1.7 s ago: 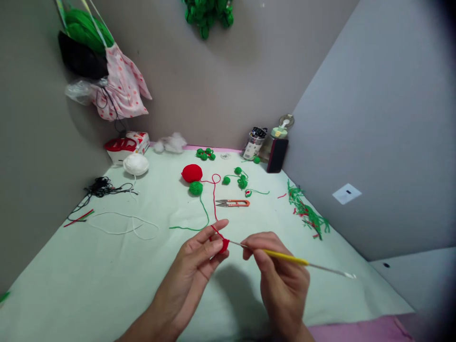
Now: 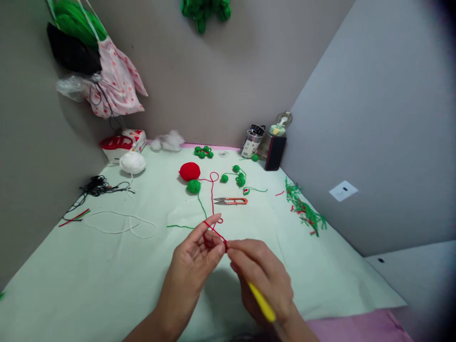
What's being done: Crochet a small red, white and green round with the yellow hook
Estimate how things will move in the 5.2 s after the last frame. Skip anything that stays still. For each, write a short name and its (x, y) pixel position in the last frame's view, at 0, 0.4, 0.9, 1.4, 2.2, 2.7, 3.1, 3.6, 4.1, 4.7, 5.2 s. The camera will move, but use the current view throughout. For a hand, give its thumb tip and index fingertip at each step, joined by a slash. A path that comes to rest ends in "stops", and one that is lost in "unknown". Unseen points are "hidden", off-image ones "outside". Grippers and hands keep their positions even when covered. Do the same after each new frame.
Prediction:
yellow crochet hook: (261, 301) (282, 249) (283, 262) (273, 274) (276, 236) (293, 264) (266, 284) (272, 277) (273, 251) (250, 280) (280, 254)
small red crochet piece: (223, 246) (228, 249) (224, 243) (232, 252) (233, 256) (228, 247) (229, 249) (233, 253) (238, 252) (228, 248) (227, 249)
left hand: (227, 238)/(220, 215) (230, 239)/(228, 220) (227, 235)/(227, 222) (232, 239)/(230, 222) (235, 243)/(234, 221) (231, 241)/(230, 223) (237, 242)/(232, 223) (237, 243)/(229, 218) (240, 247)/(235, 223) (233, 240)/(226, 215) (233, 240)/(227, 215)
right hand: (237, 260)/(220, 252) (253, 243)/(241, 244) (250, 249)/(240, 243) (245, 249)/(236, 244) (260, 238)/(249, 241) (256, 252)/(245, 248) (240, 256)/(228, 250) (243, 253)/(233, 246) (248, 242)/(242, 240) (240, 253)/(229, 242) (251, 249)/(238, 245)

